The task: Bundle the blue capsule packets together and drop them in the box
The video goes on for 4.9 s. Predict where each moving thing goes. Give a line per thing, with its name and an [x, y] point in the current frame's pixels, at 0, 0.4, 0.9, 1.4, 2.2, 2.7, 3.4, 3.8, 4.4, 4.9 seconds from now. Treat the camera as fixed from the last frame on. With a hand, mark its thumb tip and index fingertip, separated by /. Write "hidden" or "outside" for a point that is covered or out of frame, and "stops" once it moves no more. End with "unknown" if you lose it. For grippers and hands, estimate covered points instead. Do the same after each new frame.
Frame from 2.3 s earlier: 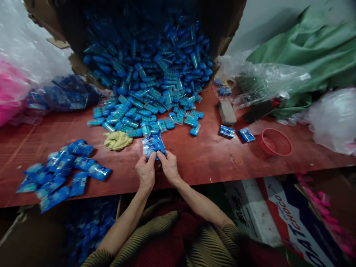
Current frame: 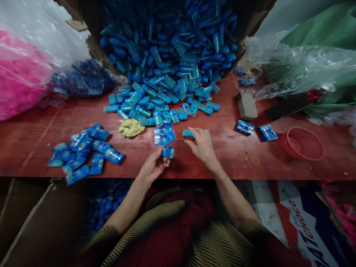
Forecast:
blue capsule container: [190, 134] [186, 136] [181, 151] [181, 152] [180, 153] [175, 154] [177, 153] [176, 151] [174, 152] [176, 157]
left hand: [164, 148]/[165, 151] [163, 149]/[165, 150] [162, 147]/[164, 150] [161, 146]/[164, 148] [164, 145]/[163, 148] [170, 147]/[170, 146] [176, 145]/[177, 144] [170, 143]/[171, 145] [172, 143]/[174, 143] [172, 149]/[176, 147]
right hand: [186, 140]/[184, 131] [189, 140]/[186, 135] [184, 156]/[179, 147] [185, 157]/[179, 148] [183, 158]/[177, 149] [175, 160]/[172, 151] [175, 157]/[177, 149] [177, 156]/[175, 147] [175, 159]/[174, 149] [174, 171]/[177, 140]

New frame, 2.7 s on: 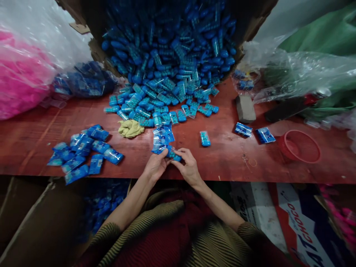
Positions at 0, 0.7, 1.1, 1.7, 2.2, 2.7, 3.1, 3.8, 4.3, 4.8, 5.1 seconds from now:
blue printed wrapper sleeve: [162, 151] [168, 149] [167, 148] [167, 147] [171, 153] [174, 153] [172, 153] [175, 156] stops
blue capsule container: [174, 155] [176, 154] [175, 152] [173, 153] [174, 158] [177, 158] [176, 159] [178, 160] stops
left hand: [169, 148]/[169, 147] [174, 146]/[175, 145] [169, 144]/[170, 146] [171, 144]/[172, 145] [170, 150]/[175, 148] [176, 152]/[180, 151] [177, 154]/[181, 155] [182, 157]/[186, 159] stops
right hand: [173, 161]/[171, 152] [173, 158]/[176, 150] [176, 157]/[174, 148] [173, 160]/[173, 150] [172, 171]/[175, 141] [175, 172]/[173, 144] [175, 172]/[173, 147] [177, 173]/[174, 147] [180, 173]/[175, 146] [180, 169]/[176, 148] [179, 169]/[176, 148]

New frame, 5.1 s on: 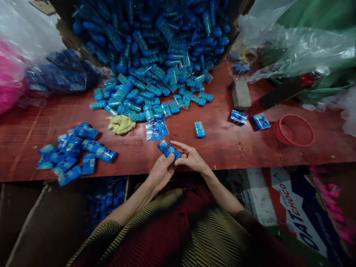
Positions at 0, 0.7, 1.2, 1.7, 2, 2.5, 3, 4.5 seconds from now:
blue printed wrapper sleeve: [169, 150] [169, 150] [165, 149] [166, 150] [167, 150] [164, 149] [65, 144] hidden
blue capsule container: [172, 152] [171, 152] [168, 150] [168, 151] [169, 152] [166, 151] [67, 146] hidden
left hand: [176, 153]/[180, 154] [174, 151]/[182, 151] [171, 147]/[177, 150] [175, 154]/[179, 153] [174, 154]/[179, 153] [172, 154]/[176, 153] [93, 151]/[67, 143] [156, 142]/[154, 140]
right hand: [173, 163]/[169, 142] [176, 157]/[169, 146] [173, 156]/[167, 146] [175, 165]/[169, 148] [174, 162]/[168, 148] [170, 157]/[165, 148] [151, 144]/[146, 138] [159, 140]/[158, 133]

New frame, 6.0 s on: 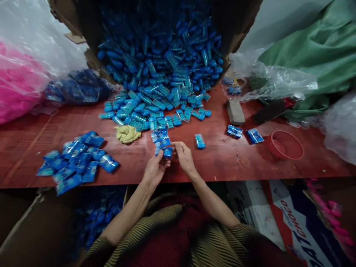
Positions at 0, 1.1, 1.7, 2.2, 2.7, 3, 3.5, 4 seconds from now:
blue capsule container: [200, 141] [200, 141] [200, 141] [200, 141] [200, 141] [200, 141] [197, 142] [185, 158]
blue printed wrapper sleeve: [164, 150] [168, 157] [169, 157] [169, 155] [172, 160] [171, 159] [167, 155] [169, 158]
left hand: [165, 149]/[165, 153] [166, 154]/[165, 157] [165, 154]/[165, 159] [163, 153]/[166, 156] [168, 157]/[169, 158] [165, 156]/[167, 159] stops
right hand: [177, 143]/[172, 147] [174, 150]/[174, 144] [177, 145]/[177, 139] [173, 161]/[168, 159] [170, 168]/[171, 166] [184, 159]/[181, 158] [196, 147]/[194, 140] [188, 158]/[183, 154]

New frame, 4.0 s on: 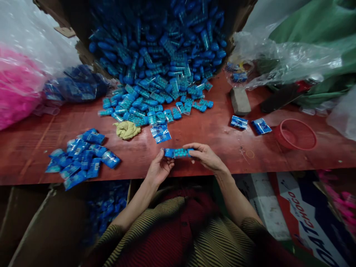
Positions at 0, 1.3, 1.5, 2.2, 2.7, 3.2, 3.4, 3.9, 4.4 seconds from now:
blue capsule container: [184, 153] [181, 153] [180, 153] [181, 154] [180, 153] [176, 153] [173, 158] [174, 156] [174, 159]
left hand: [165, 150]/[166, 153] [160, 148]/[162, 149] [160, 147]/[162, 148] [161, 147]/[160, 149] [160, 147]/[160, 148] [166, 148]/[166, 150] [167, 151]/[167, 151] [166, 150]/[169, 149] [173, 154]/[175, 151]
right hand: [188, 153]/[183, 148] [184, 156]/[180, 150] [184, 157]/[180, 150] [184, 157]/[180, 149] [183, 157]/[180, 149] [180, 159]/[175, 150] [177, 163]/[171, 153] [174, 161]/[174, 154] [175, 168]/[171, 145]

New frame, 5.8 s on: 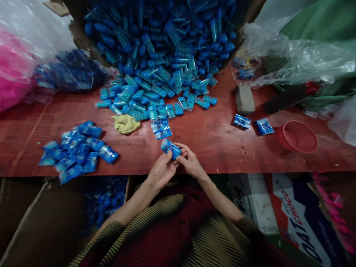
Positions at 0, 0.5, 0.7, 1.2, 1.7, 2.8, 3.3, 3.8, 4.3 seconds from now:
blue capsule container: [173, 151] [130, 145] hidden hidden hidden hidden hidden hidden hidden
blue printed wrapper sleeve: [170, 148] [129, 144] hidden hidden hidden hidden hidden hidden hidden
blue printed wrapper sleeve: hidden hidden hidden [161, 133] [158, 133] [154, 129] [156, 133] [157, 137] [161, 134]
left hand: [173, 149]/[178, 148] [121, 144]/[134, 141] [98, 145]/[115, 139] [117, 144]/[118, 143] [150, 141]/[152, 140] [159, 135]/[156, 135] [159, 140]/[157, 139] [161, 140]/[159, 140] [165, 139]/[163, 139]
right hand: [175, 157]/[173, 144] [170, 157]/[167, 147] [163, 144]/[159, 139] [127, 142]/[124, 131] [165, 128]/[166, 130] [162, 135]/[160, 132] [162, 141]/[162, 133] [166, 138]/[168, 141] [165, 137]/[167, 141]

